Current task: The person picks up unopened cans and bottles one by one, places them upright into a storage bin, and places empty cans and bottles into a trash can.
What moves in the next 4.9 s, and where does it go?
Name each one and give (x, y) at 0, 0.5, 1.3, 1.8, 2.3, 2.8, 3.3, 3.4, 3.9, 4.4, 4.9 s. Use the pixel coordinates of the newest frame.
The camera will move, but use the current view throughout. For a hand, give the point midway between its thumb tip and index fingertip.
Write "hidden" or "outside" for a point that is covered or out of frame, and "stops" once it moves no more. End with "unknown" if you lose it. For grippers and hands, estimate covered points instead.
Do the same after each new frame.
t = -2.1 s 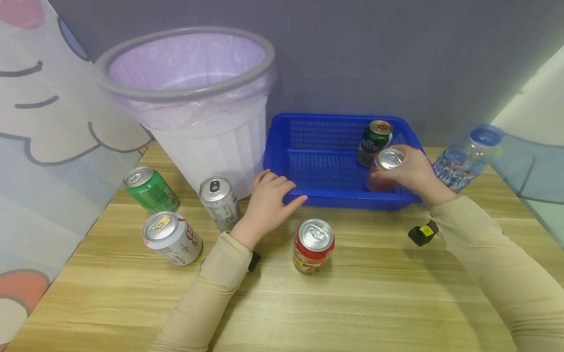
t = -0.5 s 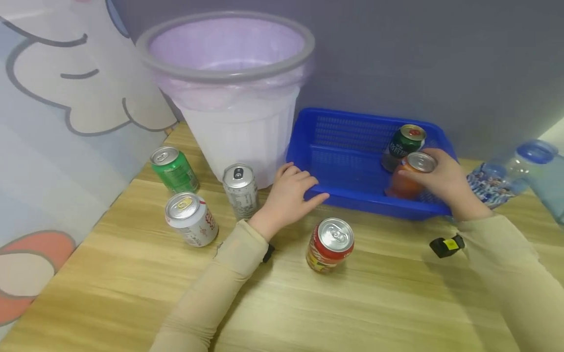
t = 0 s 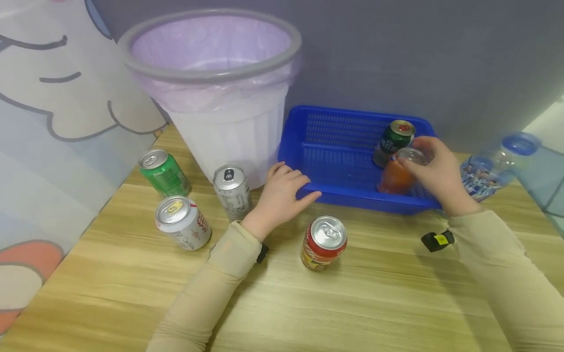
right hand: (414, 148) (416, 151) (420, 175) (414, 183) (395, 194) (377, 213) (354, 235) (347, 238) (334, 240) (326, 241) (322, 242)

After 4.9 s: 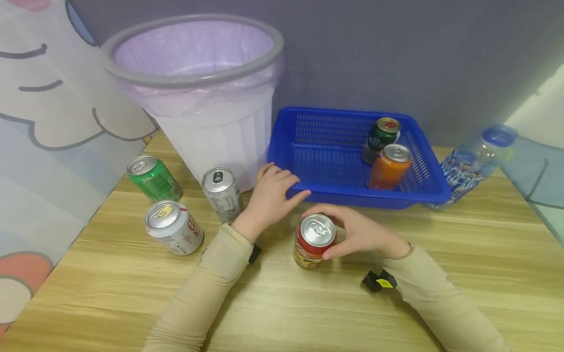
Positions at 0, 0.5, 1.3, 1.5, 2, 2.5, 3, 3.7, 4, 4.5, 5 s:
red and yellow cola can: (315, 242) (312, 242) (311, 243) (311, 243) (311, 242) (311, 243) (312, 244) (317, 240) (323, 236) (331, 232) (338, 226)
right hand: (312, 240) (307, 244) (300, 248) (300, 247) (300, 246) (300, 246) (301, 248) (307, 244) (313, 241) (320, 235) (329, 227)

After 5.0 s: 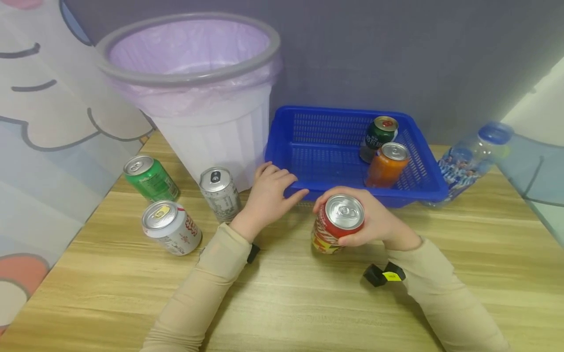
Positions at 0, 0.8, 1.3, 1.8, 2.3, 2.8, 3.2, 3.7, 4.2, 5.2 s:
red and yellow cola can: (337, 225) (349, 211) (358, 202) (363, 198) (366, 196) (369, 194) (372, 191) (376, 175) (371, 156) (358, 126)
right hand: (327, 226) (340, 207) (352, 194) (357, 187) (361, 184) (367, 181) (369, 178) (373, 156) (366, 133) (352, 97)

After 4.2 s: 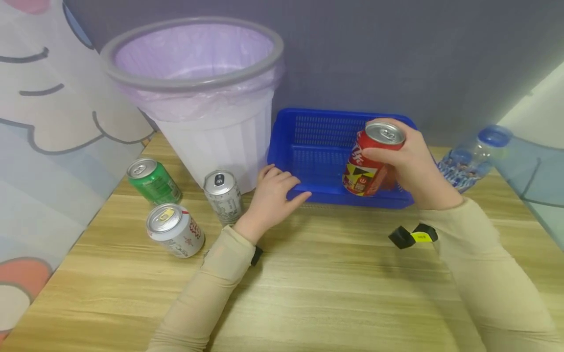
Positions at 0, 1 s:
red and yellow cola can: (373, 158) (360, 129)
right hand: (368, 136) (353, 100)

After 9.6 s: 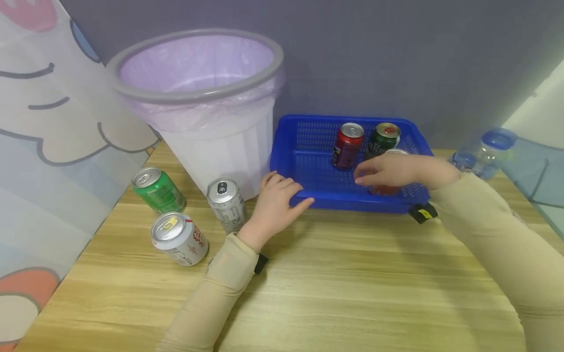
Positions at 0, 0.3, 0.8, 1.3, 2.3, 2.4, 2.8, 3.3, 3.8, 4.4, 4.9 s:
left hand: (308, 197) (308, 197) (308, 198) (307, 197) (309, 198) (306, 198) (267, 196) (215, 177) (206, 178) (216, 194) (225, 196)
right hand: (358, 183) (360, 193) (369, 193) stops

